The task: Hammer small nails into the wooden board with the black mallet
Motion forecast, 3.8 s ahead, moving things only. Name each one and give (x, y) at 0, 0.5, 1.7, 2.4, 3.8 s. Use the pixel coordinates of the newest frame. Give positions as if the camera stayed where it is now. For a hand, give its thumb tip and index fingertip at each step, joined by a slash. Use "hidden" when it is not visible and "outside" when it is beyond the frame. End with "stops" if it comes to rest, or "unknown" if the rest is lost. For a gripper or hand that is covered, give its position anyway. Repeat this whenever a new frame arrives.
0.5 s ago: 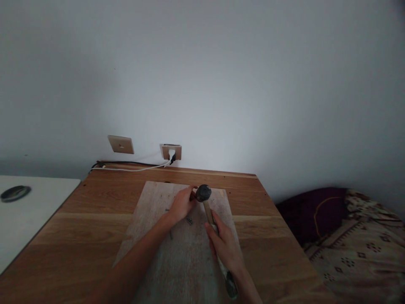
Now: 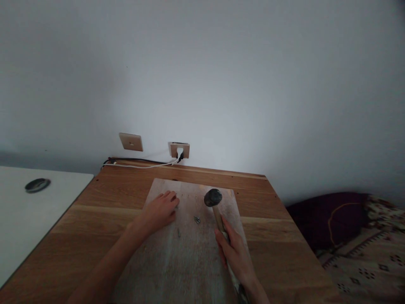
black mallet with wooden handle: (222, 234) (223, 242) (223, 238) (212, 225) (226, 240)
small nail: (177, 203) (195, 195) (198, 193) (196, 192) hidden
left hand: (171, 211)/(177, 209) (191, 200)/(193, 201) (194, 197)/(199, 193) (192, 198)/(199, 187) (188, 197)/(192, 197)

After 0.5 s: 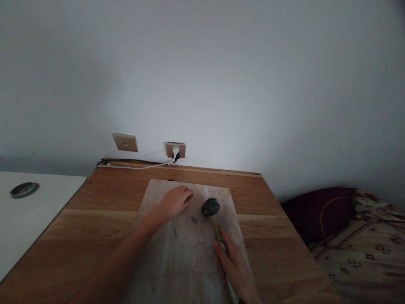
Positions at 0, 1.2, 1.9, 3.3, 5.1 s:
black mallet with wooden handle: (220, 240) (220, 236) (209, 224) (223, 238) hidden
left hand: (187, 199)/(190, 201) (191, 197)/(195, 193) (189, 198)/(195, 186) (185, 197)/(188, 197) (183, 194)/(187, 194)
right hand: (216, 239)/(215, 226) (214, 236)/(214, 223) (202, 219)/(201, 207) (218, 237)/(219, 224) unknown

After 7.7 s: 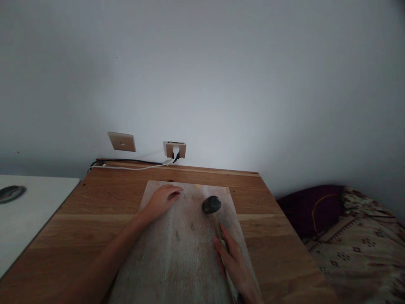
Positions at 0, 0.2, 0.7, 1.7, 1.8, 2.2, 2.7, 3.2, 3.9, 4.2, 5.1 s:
black mallet with wooden handle: (221, 237) (221, 237) (221, 237) (196, 226) (195, 226) (204, 226) (223, 232) (211, 232) (189, 224) (188, 225) hidden
small nail: (192, 226) (192, 226) (192, 226) hidden hidden hidden (199, 222) (172, 194) (172, 192) (172, 192) hidden
small nail: (178, 236) (178, 236) (178, 236) (178, 236) (178, 236) (178, 236) (178, 236) (178, 236) (178, 236) (178, 236) (174, 204)
left hand: (178, 195)/(181, 194) (178, 196)/(181, 195) (178, 197)/(180, 198) (175, 198)/(182, 185) (175, 198)/(182, 185) (179, 200)/(185, 188) (195, 221)/(198, 226) (171, 195)/(174, 195) (171, 195)/(175, 187) (168, 199)/(175, 184) (170, 208)/(177, 207)
right hand: (216, 238)/(217, 225) (216, 237)/(216, 224) (215, 238)/(216, 224) (187, 222)/(188, 208) (186, 222)/(188, 208) (196, 222)/(198, 210) (215, 228)/(215, 221) (204, 229)/(204, 220) (180, 221)/(182, 207) (178, 221)/(180, 207) unknown

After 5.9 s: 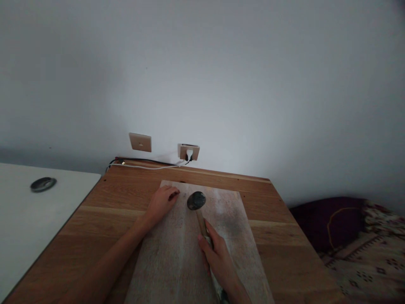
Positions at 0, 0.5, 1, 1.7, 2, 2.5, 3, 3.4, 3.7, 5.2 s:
black mallet with wooden handle: (205, 235) (191, 222) (210, 233) (211, 243) (216, 239) stops
pale wooden board: (199, 240) (199, 240) (199, 240) (199, 240) (209, 238) (260, 238) (239, 234) (204, 233) (200, 233) (200, 233)
left hand: (175, 195)/(179, 196) (174, 197)/(180, 187) (176, 196)/(180, 187) (158, 234)/(160, 222) (170, 247)/(173, 235) (231, 269)/(235, 251) (209, 260)/(214, 247) (163, 239)/(167, 233) (177, 194)/(182, 190) (187, 184)/(184, 191)
right hand: (198, 234)/(198, 219) (185, 218)/(184, 206) (204, 228)/(203, 218) (215, 241)/(216, 247) (243, 261)/(241, 246) (304, 264)/(308, 248) (299, 278)/(285, 258) (261, 254)/(257, 245) (228, 197)/(228, 197) (210, 193)/(214, 197)

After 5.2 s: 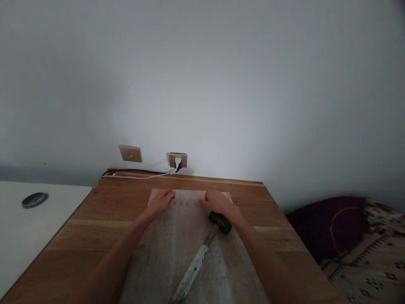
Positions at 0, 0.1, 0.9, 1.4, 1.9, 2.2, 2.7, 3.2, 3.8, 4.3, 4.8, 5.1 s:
pale wooden board: (189, 241) (189, 241) (189, 241) (189, 241) (189, 241) (189, 241) (189, 241) (189, 241) (190, 242) (153, 232) (133, 229) (150, 236)
bunch of small nails: hidden hidden hidden (167, 193) (170, 217) (172, 222) (178, 218) (187, 225) (190, 229) stops
left hand: (176, 192)/(173, 199) (179, 200)/(176, 203) (182, 202)/(181, 202) (169, 185)/(169, 186) (166, 207)/(170, 203) (172, 209)/(173, 205) (178, 208)/(178, 211) (192, 230)/(193, 225) (137, 272)/(147, 256) (90, 261)/(96, 246) unknown
right hand: (200, 200)/(205, 204) (197, 201)/(201, 203) (194, 202)/(194, 205) (199, 188)/(199, 198) (182, 199)/(182, 200) (169, 213)/(162, 211) (201, 204)/(198, 201) (228, 233)/(223, 228) (243, 254)/(243, 245) (199, 251)/(200, 236) (179, 248)/(177, 235) (200, 247)/(200, 236)

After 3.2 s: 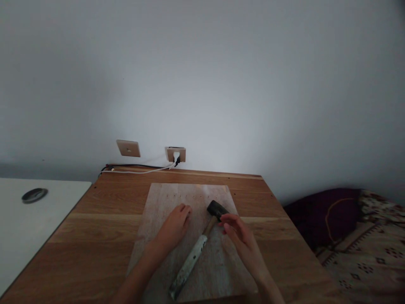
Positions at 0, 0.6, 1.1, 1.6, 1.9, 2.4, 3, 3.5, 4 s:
black mallet with wooden handle: (203, 238) (203, 238) (203, 238) (203, 238) (203, 238) (203, 238) (202, 244) (219, 246) (312, 231)
pale wooden board: (189, 233) (190, 233) (153, 224) (134, 222) (151, 228) (186, 235) stops
left hand: (192, 222)/(192, 217) (138, 261)/(148, 247) (92, 251)/(97, 238) unknown
right hand: (226, 223)/(221, 219) (240, 244)/(241, 235) (198, 241)/(200, 227) (179, 239)/(177, 226) (199, 237)/(199, 227) (196, 248)/(195, 236) (192, 250)/(191, 248) (224, 251)/(210, 246) (274, 245)/(271, 235)

